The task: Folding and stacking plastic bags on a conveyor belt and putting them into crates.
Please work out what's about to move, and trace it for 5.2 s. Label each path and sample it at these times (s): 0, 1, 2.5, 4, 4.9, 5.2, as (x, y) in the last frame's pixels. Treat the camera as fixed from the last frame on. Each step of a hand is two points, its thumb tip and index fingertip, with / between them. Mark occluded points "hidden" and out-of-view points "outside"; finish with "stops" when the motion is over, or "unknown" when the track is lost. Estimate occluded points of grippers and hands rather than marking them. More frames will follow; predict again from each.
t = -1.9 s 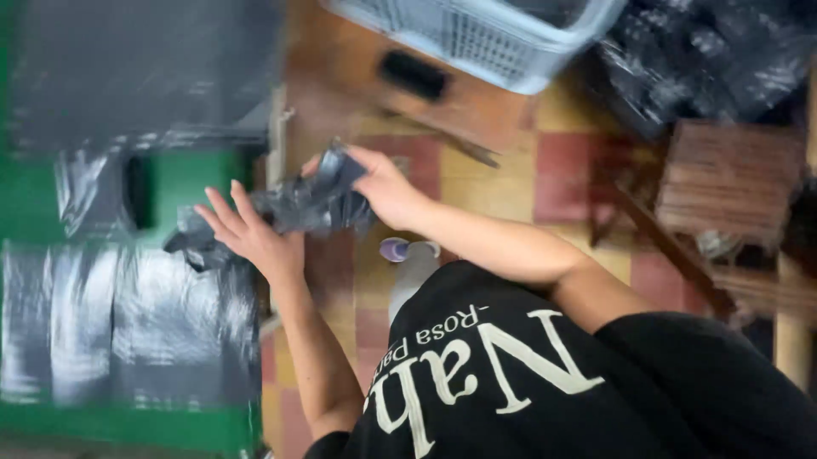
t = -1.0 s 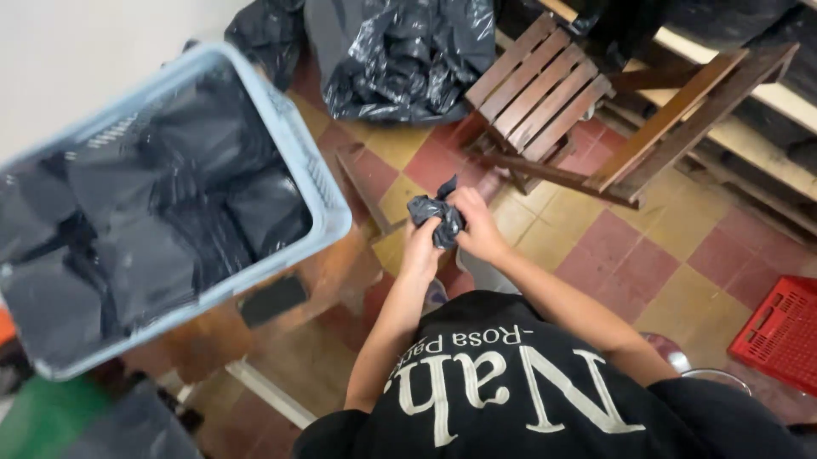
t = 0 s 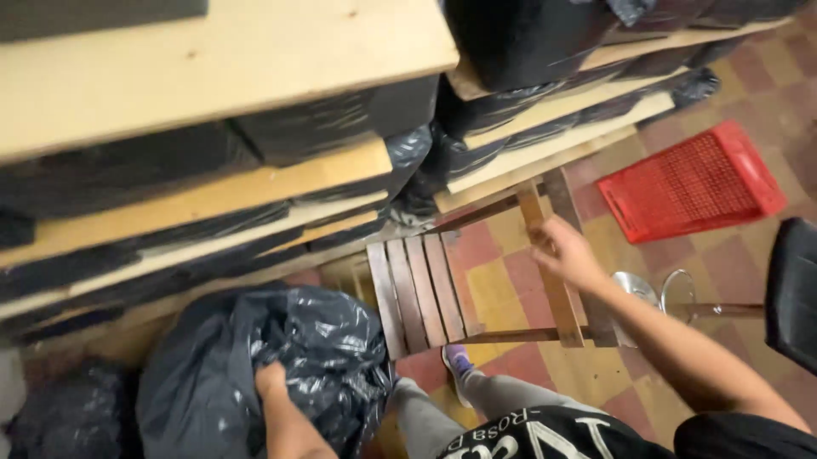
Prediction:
left hand: (272, 346)/(269, 354) (623, 23)/(633, 0) outside unknown
right hand: (535, 248)/(534, 233) outside outside outside outside outside

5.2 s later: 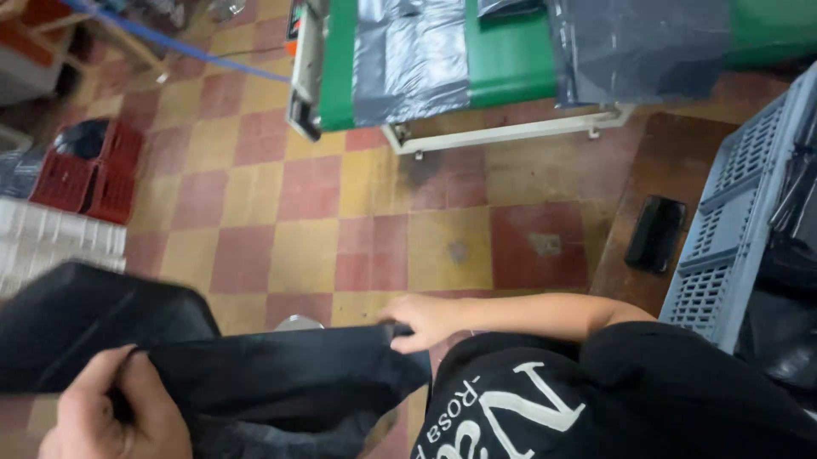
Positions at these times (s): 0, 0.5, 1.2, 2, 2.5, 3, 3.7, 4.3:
single black plastic bag: (281, 389) (352, 182) outside outside (417, 4) (413, 51) (405, 72) (404, 40)
thin pile of black plastic bags: (411, 57) (411, 57) (413, 34) (430, 48) outside hidden hidden hidden
left hand: (138, 372)/(133, 372) (233, 167)/(238, 166) (405, 20)/(406, 7) outside (379, 43)/(395, 51) (372, 84)/(363, 83) (365, 110)/(354, 101) (381, 120)/(386, 101)
right hand: (397, 347)/(383, 330) (469, 127)/(462, 119) outside outside outside unknown

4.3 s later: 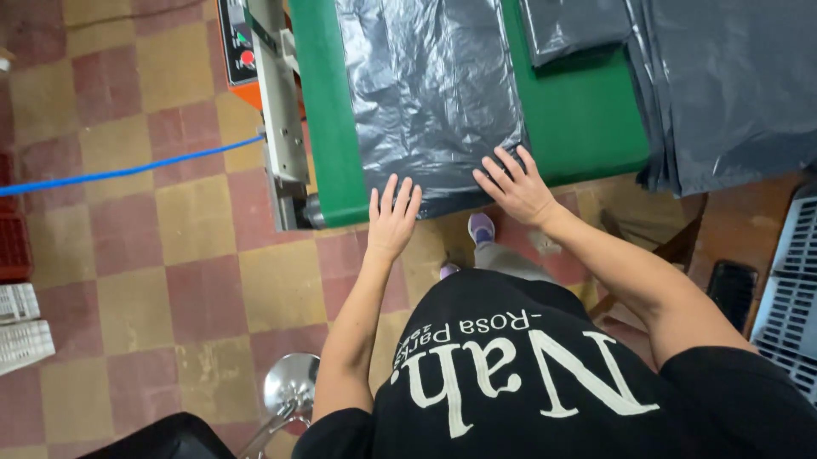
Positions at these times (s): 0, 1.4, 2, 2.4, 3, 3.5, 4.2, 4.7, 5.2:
single black plastic bag: (434, 102) (433, 34) (429, 54) (437, 72) (469, 84) (487, 61) (510, 28) stops
large pile of black plastic bags: (730, 89) (730, 89) (730, 89) (730, 89) (730, 89) (730, 89) (712, 51) (762, 25) outside
left hand: (410, 210)/(417, 188) outside (341, 57)/(346, 55) (394, 144)/(387, 143) (438, 64)/(422, 71) (489, 30)/(472, 9) outside outside (774, 105)/(803, 96)
right hand: (496, 191)/(476, 173) outside (482, 70)/(480, 65) (410, 134)/(398, 111) (491, 98)/(480, 101) (513, 127)/(501, 129) (692, 189)/(667, 184) (686, 186)/(686, 181) (807, 137)/outside

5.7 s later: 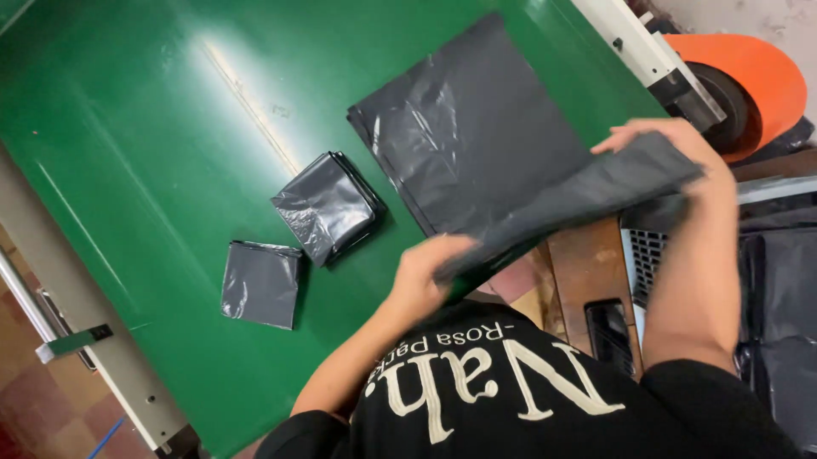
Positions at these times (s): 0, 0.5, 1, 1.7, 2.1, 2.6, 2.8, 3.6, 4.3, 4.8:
large pile of black plastic bags: (504, 159) (462, 103) (448, 102) (474, 144) (486, 143) (479, 151) (507, 159) (526, 148) (226, 291) (235, 292)
left hand: (465, 265)/(467, 241) (380, 111)/(371, 110) (486, 159)/(471, 126) (419, 209)/(396, 196) (515, 200)/(481, 149) (472, 234)/(466, 217) (495, 226)/(499, 217) (500, 133)/(497, 125) (236, 266)/(213, 262) (259, 272)/(231, 261)
right hand: (625, 153)/(614, 155) (506, 43)/(520, 29) (455, 69)/(437, 36) (538, 148)/(527, 147) (515, 161)/(506, 141) (504, 167)/(500, 120) (507, 234)/(484, 201) (562, 154)/(569, 143) (276, 266)/(280, 247) (275, 262)/(274, 239)

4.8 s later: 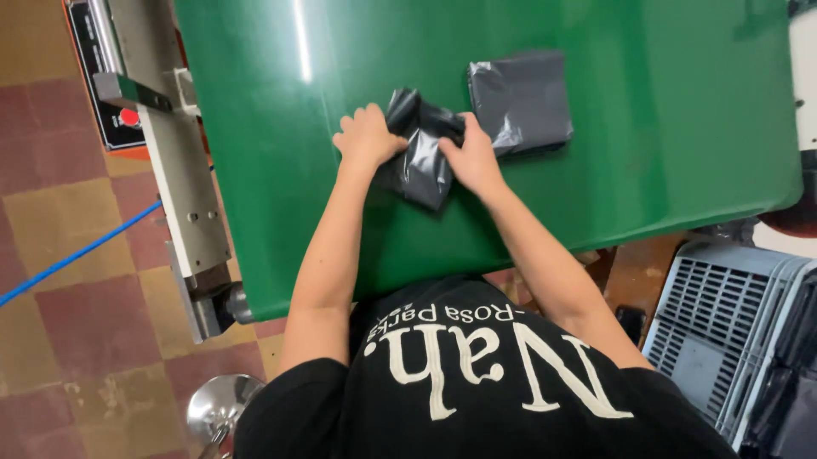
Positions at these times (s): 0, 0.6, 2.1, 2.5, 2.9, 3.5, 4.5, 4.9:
large pile of black plastic bags: (419, 150) (540, 90) hidden hidden hidden hidden hidden hidden
stack of folded black plastic bags: (521, 102) (505, 119) (510, 99) (660, 257) outside outside (660, 421) hidden
left hand: (405, 145)/(376, 117) (474, 87)/(454, 82) (530, 100)/(511, 75) (692, 257)/(719, 232) outside outside (669, 446)/(679, 454) (635, 414)/(647, 403)
right hand: (439, 143)/(449, 118) (568, 75)/(570, 52) (537, 109)/(547, 100) (668, 280)/(684, 262) outside outside outside unknown

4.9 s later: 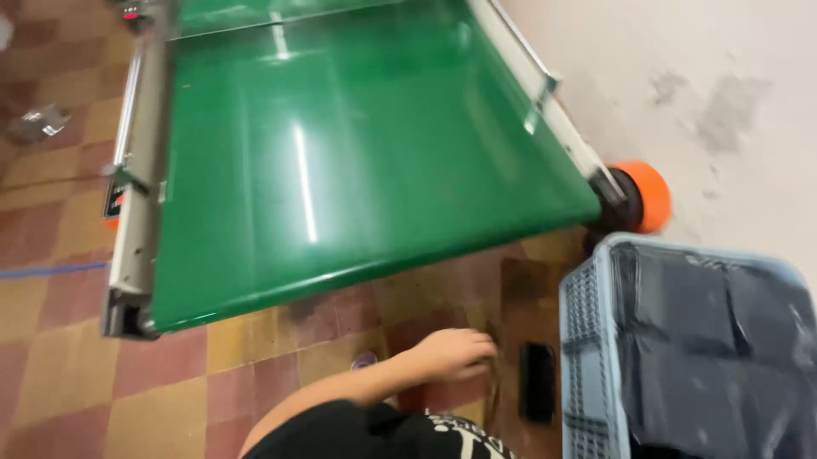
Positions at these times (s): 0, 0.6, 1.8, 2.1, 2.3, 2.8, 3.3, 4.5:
left hand: (487, 373)/(496, 361) (268, 347)/(269, 338) unknown

